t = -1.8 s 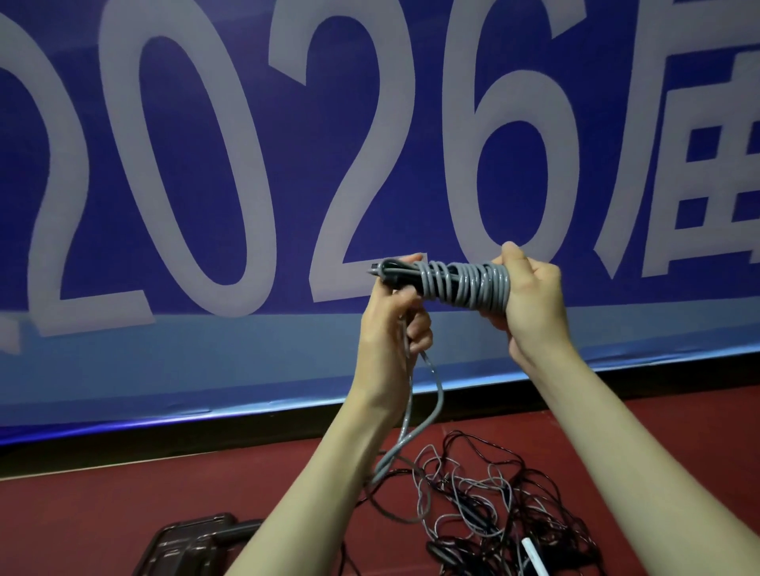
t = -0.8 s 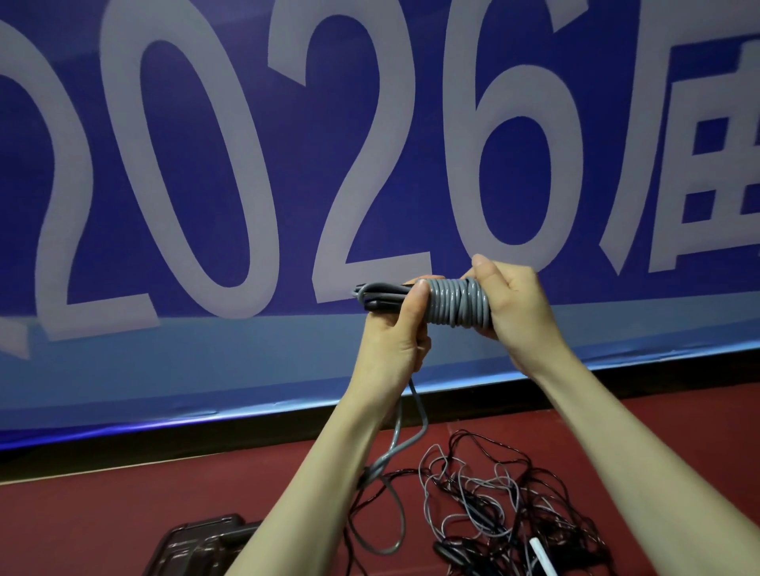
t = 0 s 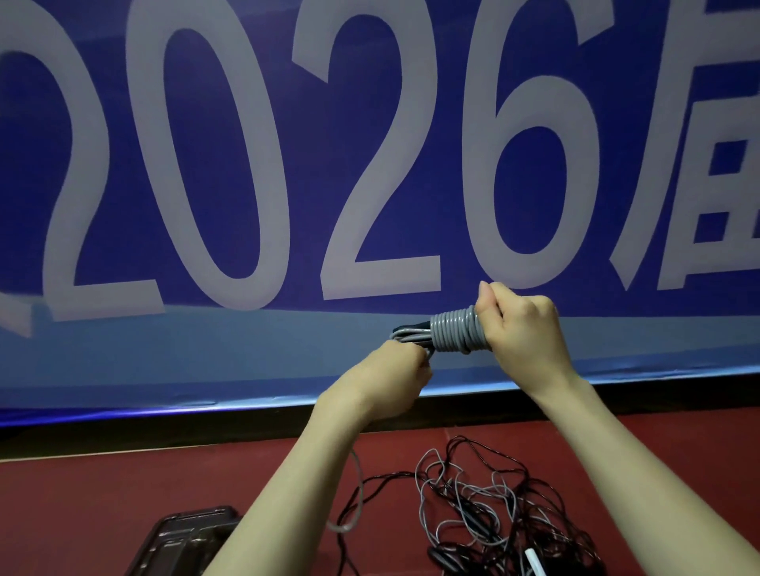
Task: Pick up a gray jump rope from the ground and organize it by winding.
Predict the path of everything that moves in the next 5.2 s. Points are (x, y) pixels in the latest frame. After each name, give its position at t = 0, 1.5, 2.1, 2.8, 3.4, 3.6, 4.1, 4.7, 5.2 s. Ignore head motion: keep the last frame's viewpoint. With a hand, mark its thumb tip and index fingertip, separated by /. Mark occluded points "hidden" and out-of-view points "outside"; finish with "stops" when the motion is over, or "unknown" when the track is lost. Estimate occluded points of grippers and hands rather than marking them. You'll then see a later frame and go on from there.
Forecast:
gray jump rope with black handles: (461, 330) (471, 311) (481, 302) (483, 322) (506, 348) (506, 332) (487, 300) (475, 302) (477, 280)
left hand: (421, 364)/(412, 377) (443, 309)/(447, 326) (443, 324)/(450, 329) (437, 347)/(432, 366) (454, 326)/(449, 334) (457, 317)/(458, 333) (436, 308)/(456, 316) (416, 340)/(415, 349) (421, 297)/(401, 303)
right hand: (483, 287)/(501, 319) (488, 268)/(492, 306) (525, 269)/(507, 303) (519, 278)/(531, 317) (502, 290)/(516, 339) (510, 273)/(512, 321) (520, 261)/(506, 294) (530, 250)/(521, 298) (533, 219)/(542, 273)

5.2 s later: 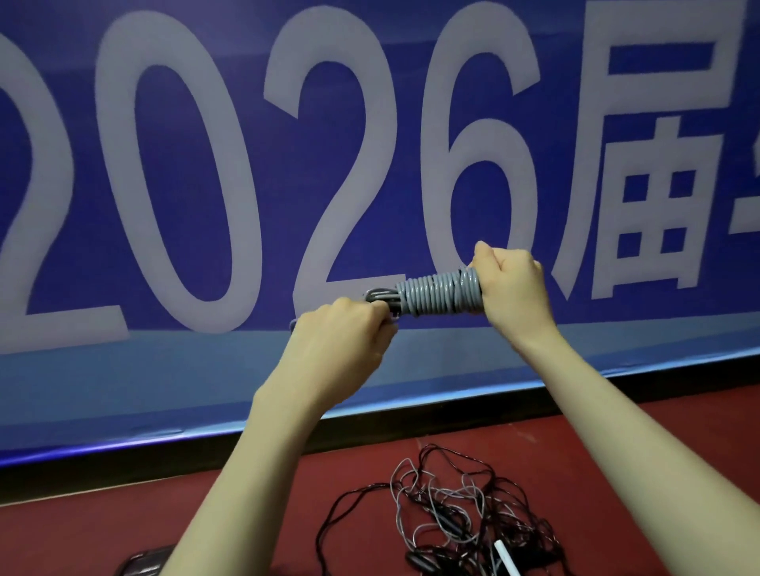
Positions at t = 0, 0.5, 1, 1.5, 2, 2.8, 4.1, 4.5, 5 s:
gray jump rope with black handles: (439, 295) (406, 309) (410, 349) (401, 355) (401, 335) (393, 331) (383, 347) (379, 343) (391, 336)
left hand: (396, 309)/(378, 316) (380, 320)/(358, 327) (394, 368)/(373, 362) (361, 355)/(361, 357) (356, 330)/(369, 337) (365, 316)/(365, 338) (353, 338)/(352, 358) (355, 326)/(363, 333) (359, 322)/(357, 302)
right hand: (481, 244)/(489, 287) (433, 263)/(442, 297) (421, 302)/(435, 336) (411, 308)/(414, 343) (432, 305)/(424, 336) (424, 301)/(408, 326) (380, 370)/(390, 355) (379, 363)/(357, 310) (389, 346)/(361, 310)

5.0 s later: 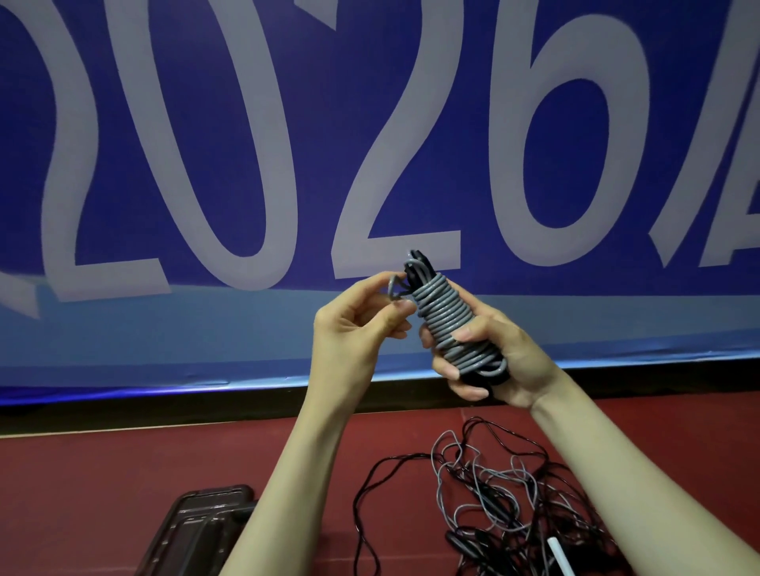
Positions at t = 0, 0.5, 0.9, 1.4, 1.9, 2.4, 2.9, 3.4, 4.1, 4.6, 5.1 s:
gray jump rope with black handles: (452, 323) (446, 327) (445, 328) (444, 329) (435, 325) (430, 317) (430, 302) (432, 311) (431, 315) (448, 314) (436, 318)
left hand: (409, 303)/(407, 276) (391, 282)/(388, 271) (403, 296)/(392, 293) (395, 294)/(396, 257) (386, 291)/(383, 273) (384, 288)/(380, 266) (385, 280)/(376, 269) (385, 293)/(372, 266) (387, 292)/(365, 293) (388, 287)/(385, 287) (377, 297)/(375, 292)
right hand: (449, 338)/(411, 285) (448, 346)/(405, 294) (444, 342)/(403, 286) (443, 340)/(401, 292) (429, 334)/(404, 309) (431, 314)/(406, 298) (419, 322)/(423, 284) (424, 335)/(420, 295) (423, 338)/(423, 301) (441, 339)/(440, 302) (435, 344)/(429, 312)

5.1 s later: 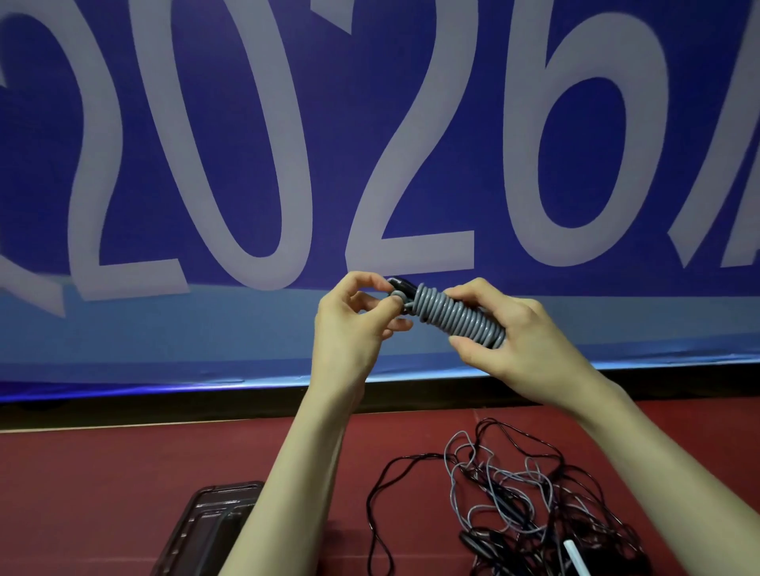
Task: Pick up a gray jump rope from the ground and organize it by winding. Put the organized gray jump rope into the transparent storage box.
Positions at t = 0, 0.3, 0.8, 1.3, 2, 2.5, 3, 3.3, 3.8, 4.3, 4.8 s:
gray jump rope with black handles: (454, 316) (453, 316) (450, 315) (464, 311) (422, 395) (358, 493) (290, 556) (269, 545) (283, 562) (279, 552) (277, 552)
left hand: (394, 295)/(393, 290) (395, 295)/(395, 297) (377, 284)/(376, 290) (378, 278)/(375, 282) (390, 407)/(402, 374) (337, 509)/(349, 465) (265, 559)/(274, 522) (248, 559)/(252, 522) (257, 563)/(264, 533) (258, 561)/(258, 541) (336, 528)/(348, 524)
right hand: (452, 341)/(446, 310) (457, 338)/(445, 306) (451, 339)/(443, 301) (464, 336)/(455, 290) (420, 407)/(418, 383) (367, 496)/(365, 481) (314, 550)/(307, 542) (306, 571)/(310, 544) outside/(305, 550) (310, 575)/(312, 558) (418, 524)/(407, 518)

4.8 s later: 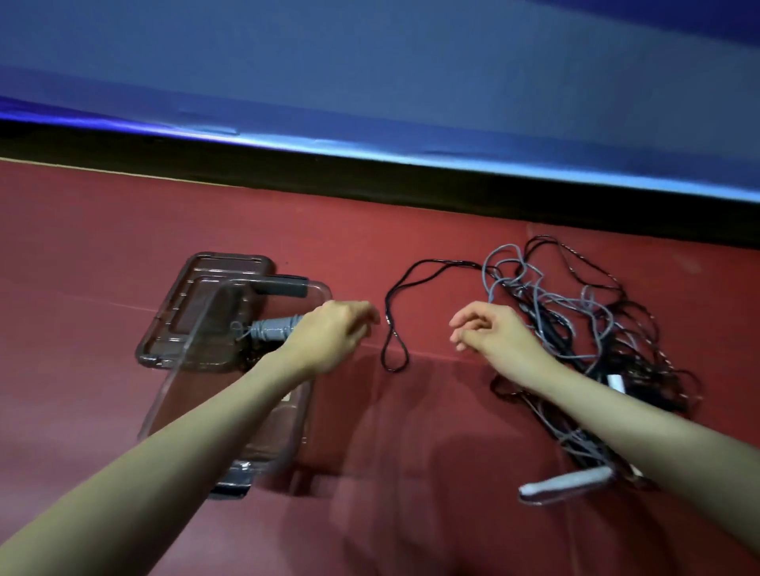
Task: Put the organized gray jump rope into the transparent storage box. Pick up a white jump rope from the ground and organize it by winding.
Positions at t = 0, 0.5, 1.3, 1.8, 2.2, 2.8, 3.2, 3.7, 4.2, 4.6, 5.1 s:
jump rope with white handles: (588, 433) (588, 433) (607, 463) (591, 426) (585, 316) hidden hidden hidden outside outside outside
black jump rope: (549, 386) (549, 386) (549, 386) (549, 386) (549, 386) (657, 463) outside (689, 482) stops
left hand: (361, 324)/(375, 323) (503, 360)/(516, 361) (560, 486)/(541, 461) (503, 405)/(500, 413) (448, 288)/(456, 309) outside unknown
right hand: (465, 339)/(455, 332) (639, 403)/(624, 395) (631, 458)/(641, 453) (643, 440)/(646, 431) (675, 339)/(685, 341) unknown

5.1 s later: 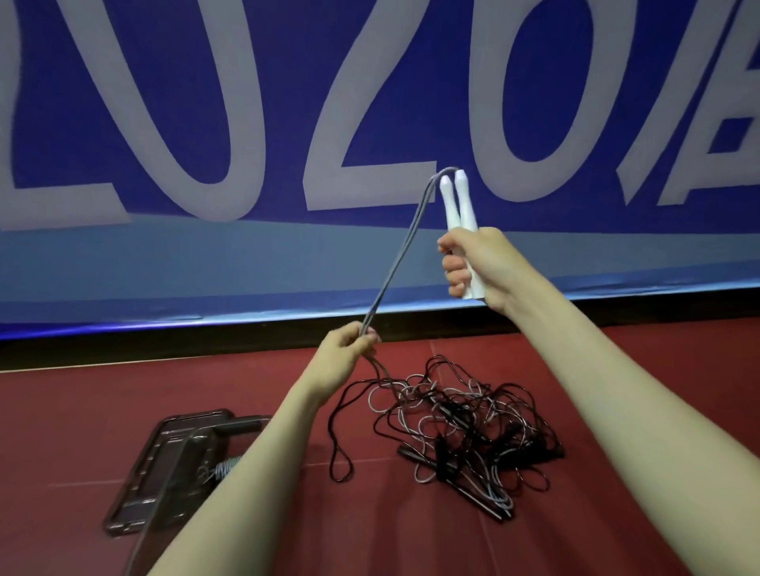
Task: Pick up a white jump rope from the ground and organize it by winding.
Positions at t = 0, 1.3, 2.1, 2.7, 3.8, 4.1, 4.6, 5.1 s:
jump rope with white handles: (456, 238) (453, 266) (463, 258) (467, 289) (494, 263) (477, 306) (470, 305) (477, 286)
black jump rope: (444, 455) (415, 457) (397, 443) (377, 478) (372, 488) stops
left hand: (373, 338)/(377, 343) (379, 270)/(380, 287) (329, 235)/(342, 245) (350, 248)/(355, 277) (363, 406)/(365, 415) (331, 238)/(342, 249) (383, 256)/(388, 276) (391, 345)/(389, 350)
right hand: (440, 248)/(446, 249) (424, 273)/(450, 271) (458, 264)/(481, 263) (470, 303)/(480, 299) (470, 238)/(490, 236) (469, 313)/(465, 315) (438, 293)/(447, 292) (441, 256)/(473, 252)

